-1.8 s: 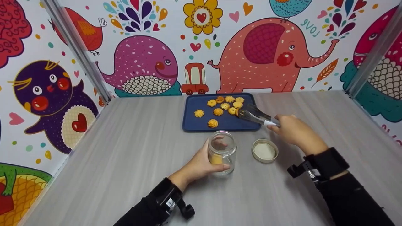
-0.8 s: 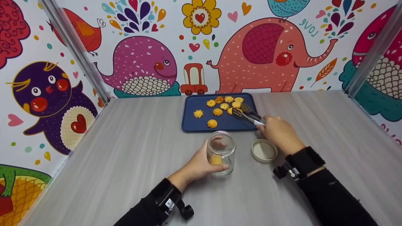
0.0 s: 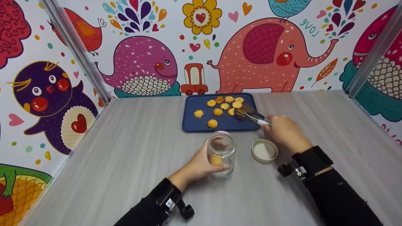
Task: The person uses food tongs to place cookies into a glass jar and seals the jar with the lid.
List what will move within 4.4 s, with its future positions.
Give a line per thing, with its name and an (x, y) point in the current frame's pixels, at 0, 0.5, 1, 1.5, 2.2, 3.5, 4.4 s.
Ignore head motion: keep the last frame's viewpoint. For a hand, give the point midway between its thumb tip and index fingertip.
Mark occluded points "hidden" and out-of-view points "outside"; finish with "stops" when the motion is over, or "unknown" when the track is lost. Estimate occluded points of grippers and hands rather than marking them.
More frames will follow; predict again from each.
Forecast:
metal food tongs: (255, 117) (257, 115) (258, 109) (257, 117) (251, 134) (252, 136) (259, 115)
small golden cookie: (240, 113) (240, 111) (238, 104) (228, 113) (219, 135) (222, 162) (222, 162)
right hand: (264, 127) (266, 124) (267, 120) (266, 126) (262, 140) (263, 143) (270, 124)

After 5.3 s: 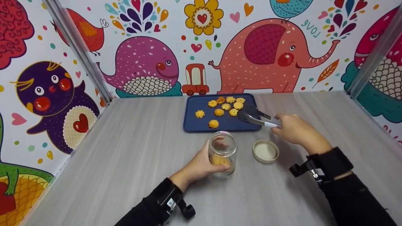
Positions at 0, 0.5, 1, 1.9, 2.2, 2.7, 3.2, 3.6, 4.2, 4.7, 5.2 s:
metal food tongs: (261, 119) (254, 119) (248, 116) (246, 116) (246, 116) (247, 116) (248, 116) (250, 114) (260, 118) (259, 112) (255, 134)
round golden cookie with dark center: (234, 112) (234, 112) (234, 112) (233, 112) (233, 111) (234, 112) (234, 111) (236, 110) (241, 114) (234, 106) (223, 132)
right hand: (273, 128) (264, 129) (258, 129) (254, 128) (255, 128) (256, 128) (257, 128) (259, 125) (267, 126) (268, 124) (267, 143)

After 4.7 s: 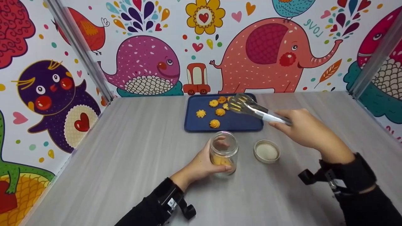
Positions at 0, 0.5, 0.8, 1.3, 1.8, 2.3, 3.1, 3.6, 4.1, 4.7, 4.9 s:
metal food tongs: (260, 112) (256, 134) (256, 138) (257, 138) (256, 138) (257, 137) (262, 113) (266, 110) (263, 116) (256, 112) (253, 110)
round golden cookie with dark center: (236, 106) (224, 132) (224, 139) (224, 140) (225, 141) (227, 161) stops
right hand: (270, 124) (269, 143) (268, 147) (267, 147) (267, 147) (267, 145) (272, 125) (276, 122) (273, 128) (265, 123) (261, 122)

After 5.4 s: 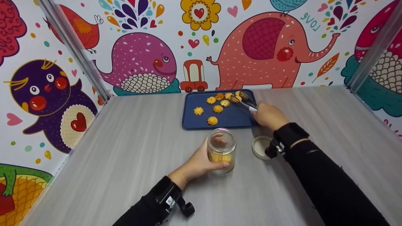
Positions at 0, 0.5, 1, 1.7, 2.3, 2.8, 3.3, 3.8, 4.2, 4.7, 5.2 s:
metal food tongs: (247, 104) (247, 104) (248, 104) (254, 101) (255, 102) (259, 111) (256, 130) stops
pale flower-shaped cookie: (236, 99) (236, 99) (236, 100) (239, 94) (234, 93) (227, 104) (221, 129) (222, 134) (221, 134) (221, 144) (222, 158)
right hand: (256, 116) (256, 115) (257, 116) (262, 113) (264, 116) (268, 123) (268, 138) (266, 143) (266, 143) (266, 142) (266, 139)

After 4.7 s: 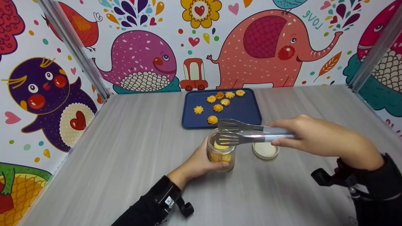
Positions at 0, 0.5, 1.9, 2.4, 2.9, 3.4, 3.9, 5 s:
metal food tongs: (256, 134) (256, 132) (257, 116) (236, 121) (227, 120) (227, 121) (239, 119) (251, 115)
pale flower-shaped cookie: (220, 144) (221, 158) stops
golden swirl cookie: (212, 120) (212, 120) (212, 120) (212, 120) (212, 120) (214, 118) (226, 117) (236, 113)
right hand: (266, 143) (266, 139) (267, 126) (245, 129) (235, 131) (237, 133) (248, 131) (260, 125)

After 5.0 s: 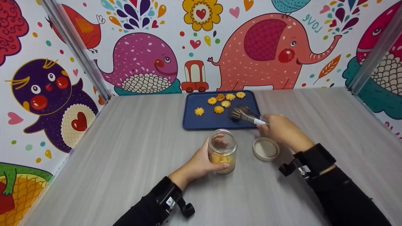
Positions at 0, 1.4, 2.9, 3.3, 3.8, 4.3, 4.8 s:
metal food tongs: (251, 117) (253, 128) (253, 133) (253, 132) (252, 130) (260, 114) (268, 108)
golden swirl cookie: (237, 114) (222, 129) (223, 137) (221, 150) (222, 157) stops
right hand: (260, 127) (263, 139) (263, 142) (264, 141) (263, 139) (271, 123) (278, 120)

